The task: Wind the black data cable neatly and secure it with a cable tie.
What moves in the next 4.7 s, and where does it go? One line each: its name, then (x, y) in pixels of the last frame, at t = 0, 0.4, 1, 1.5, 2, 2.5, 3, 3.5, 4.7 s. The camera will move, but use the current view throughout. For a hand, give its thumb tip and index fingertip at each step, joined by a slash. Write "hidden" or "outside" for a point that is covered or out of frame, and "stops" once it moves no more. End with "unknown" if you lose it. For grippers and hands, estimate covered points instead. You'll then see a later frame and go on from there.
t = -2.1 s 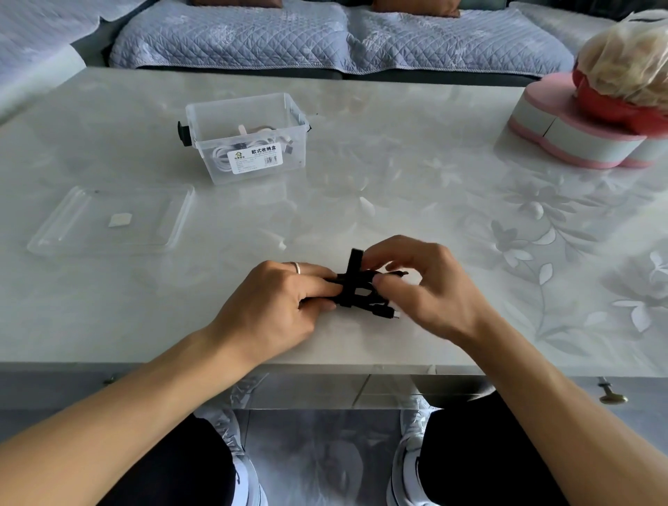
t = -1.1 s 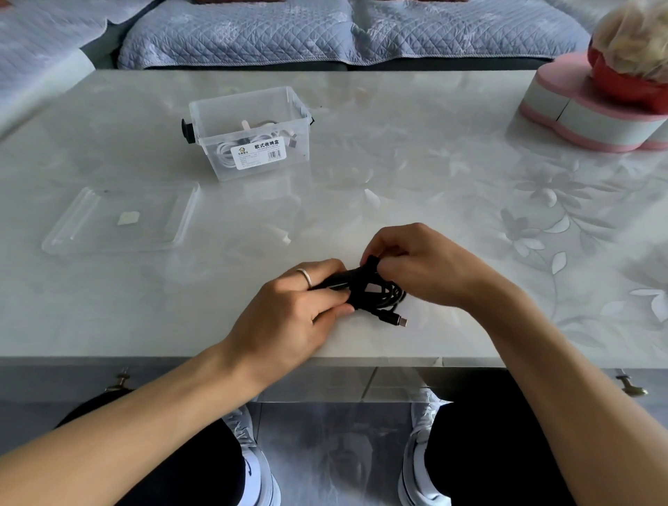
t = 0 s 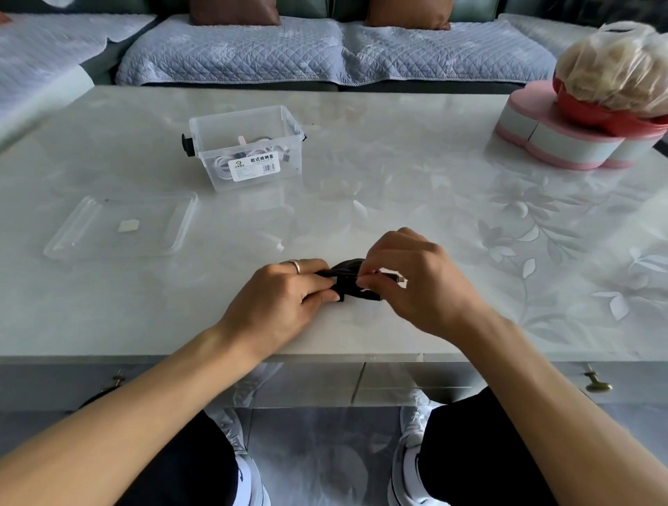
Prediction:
black data cable: (353, 279) (332, 259) (320, 246) (310, 221) (315, 213) (307, 203) (288, 197) (257, 183) (341, 219)
black cable tie strap: (344, 285) (355, 283) (343, 280) (339, 271) (326, 260) (332, 249) (316, 246) (314, 236) (330, 258)
left hand: (332, 289)/(335, 285) (321, 273)/(320, 271) (304, 257)/(307, 243) (298, 237)/(299, 219) (301, 227)/(305, 216) (292, 183)/(287, 181) (254, 174)/(269, 209) (225, 177)/(245, 203) (318, 190)/(335, 197)
right hand: (365, 274)/(365, 275) (375, 289)/(382, 295) (347, 286)/(351, 285) (374, 222)/(355, 236) (301, 193)/(316, 207) (313, 176)/(325, 187) (324, 184)/(300, 202) (311, 233)/(304, 229) (355, 208)/(369, 158)

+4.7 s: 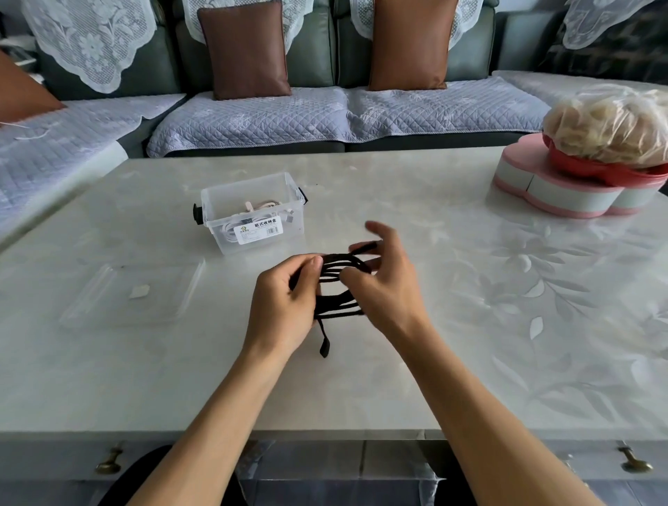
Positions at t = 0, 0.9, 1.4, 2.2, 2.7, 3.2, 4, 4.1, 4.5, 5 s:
black data cable: (336, 284) (326, 284) (315, 299) (364, 293) (323, 316) (319, 316) (315, 319) stops
black cable tie strap: (324, 335) (324, 335) (324, 335) (324, 335) (324, 335) (324, 335) (312, 322) (312, 322) (308, 321) (304, 312)
left hand: (313, 258)/(330, 263) (311, 260)/(327, 259) (306, 287)/(312, 273) (293, 298)/(297, 291) (321, 340)/(330, 312) (316, 334)/(325, 315) (311, 327)/(316, 305) (312, 326)/(319, 311) (313, 327)/(319, 318) (316, 325)/(318, 311)
right hand: (349, 273)/(362, 224) (334, 316)/(331, 236) (337, 296)/(331, 276) (386, 300)/(390, 293) (338, 319)/(347, 305) (331, 331)/(333, 296) (326, 316)/(330, 305) (326, 315)/(330, 308) (333, 343)/(330, 328) (329, 318)/(329, 320)

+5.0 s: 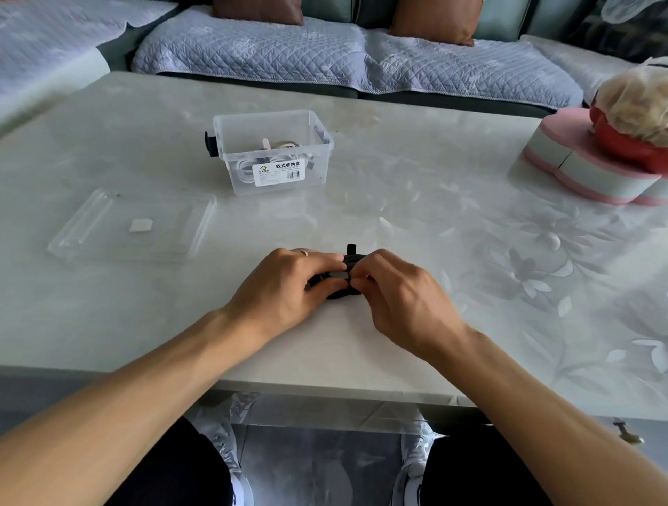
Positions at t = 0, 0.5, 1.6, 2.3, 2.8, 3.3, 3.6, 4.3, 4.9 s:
black data cable: (342, 278) (345, 275) (341, 278) (358, 284) (357, 283) (345, 283) (344, 285) (354, 291) (357, 290)
black cable tie strap: (351, 266) (351, 259) (354, 256) (364, 274) (364, 272) (362, 275) (358, 272) (356, 275) (356, 278)
left hand: (345, 281)/(346, 267) (347, 294)/(352, 263) (336, 238)/(332, 246) (352, 253)/(348, 258) (350, 252)/(350, 256) (342, 279)/(350, 265) (341, 278)/(348, 263) (346, 283)/(348, 287) (343, 287)/(357, 287)
right hand: (362, 276)/(359, 278) (357, 271)/(356, 272) (353, 268)/(353, 268) (371, 273)/(371, 280) (365, 266)/(369, 271) (359, 266)/(356, 258) (358, 266)/(354, 268) stops

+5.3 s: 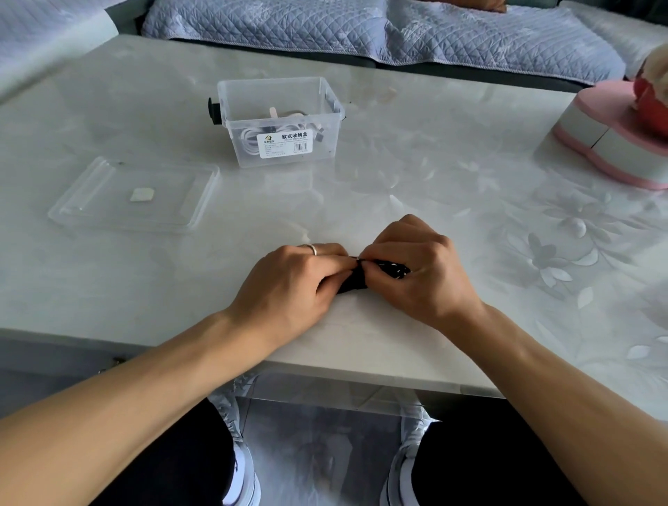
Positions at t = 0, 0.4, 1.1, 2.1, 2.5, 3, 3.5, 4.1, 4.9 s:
black data cable: (361, 274) (356, 283) (352, 287) (363, 287) (359, 289) (360, 290) (367, 283) stops
left hand: (351, 265)/(362, 269) (349, 273)/(353, 270) (344, 299)/(356, 273) (340, 284)/(353, 277) (334, 288)/(354, 281) (353, 306)/(359, 289) (354, 298)/(354, 285) (348, 294)/(358, 276) (345, 289)/(367, 274)
right hand: (372, 253)/(366, 264) (369, 266)/(365, 276) (365, 288)/(366, 280) (359, 292)/(361, 263) (376, 299)/(374, 305) (375, 292)/(368, 292) (369, 270)/(373, 272) (359, 259)/(364, 266) (371, 256)/(366, 270)

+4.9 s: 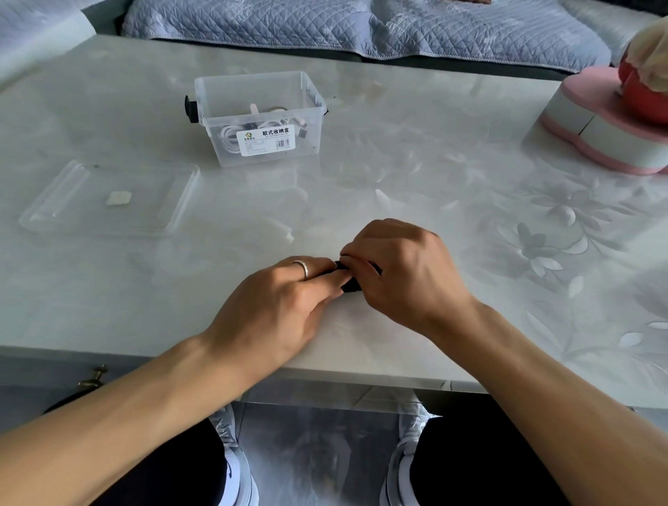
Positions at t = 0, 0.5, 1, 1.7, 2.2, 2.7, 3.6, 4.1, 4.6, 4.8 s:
black data cable: (351, 278) (349, 279) (348, 277) (346, 281) (344, 284) (341, 281) (344, 277) (339, 269) (327, 243) (328, 240)
black cable tie strap: (342, 268) (343, 271) (348, 272) (348, 275) (349, 276) (351, 279) (345, 281) (347, 269) (333, 243) (335, 239)
left hand: (331, 287)/(353, 271) (336, 288)/(347, 273) (336, 290)/(350, 272) (342, 279)/(350, 277) (342, 293)/(359, 280) (343, 290)/(353, 277) (344, 296)/(345, 277) (328, 282)/(334, 252) (300, 235)/(310, 219) (302, 225)/(306, 215)
right hand: (356, 252)/(352, 267) (355, 260)/(356, 269) (358, 254)/(360, 263) (361, 255)/(363, 266) (362, 257)/(361, 268) (364, 276)/(363, 287) (353, 280)/(349, 273) (359, 291)/(363, 248) (349, 252)/(360, 200) (350, 223)/(351, 231)

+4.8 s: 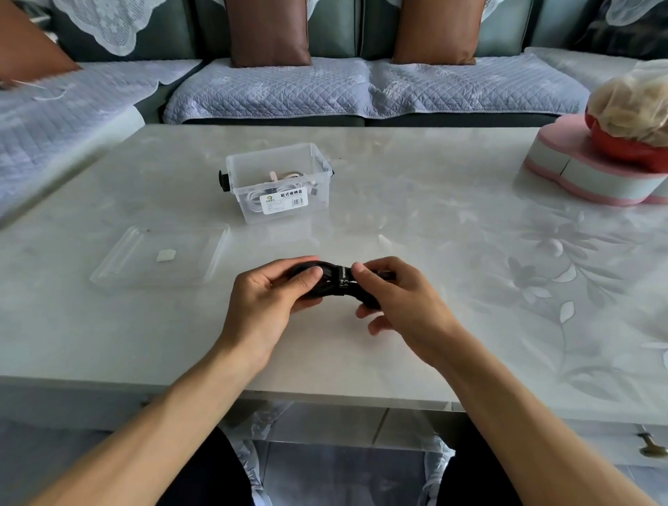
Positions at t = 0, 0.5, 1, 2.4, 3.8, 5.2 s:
black data cable: (338, 281) (322, 295) (327, 271) (283, 183) (281, 253) (281, 253)
black cable tie strap: (342, 280) (318, 296) (329, 271) hidden hidden hidden
clear plastic lid: (163, 256) (163, 256) (163, 256) (163, 256) (188, 216) (277, 202)
clear plastic storage box: (279, 183) (279, 183) (279, 183) (280, 181) (247, 217) (278, 226)
left hand: (315, 270)/(317, 261) (289, 256)/(300, 285) (291, 266)/(303, 276) (260, 176)/(270, 182) (144, 155)/(159, 151) (240, 223)/(236, 205)
right hand: (354, 266)/(356, 272) (337, 284)/(330, 271) (349, 262)/(356, 253) (319, 183)/(312, 175) (282, 167)/(260, 167) (346, 203)/(341, 216)

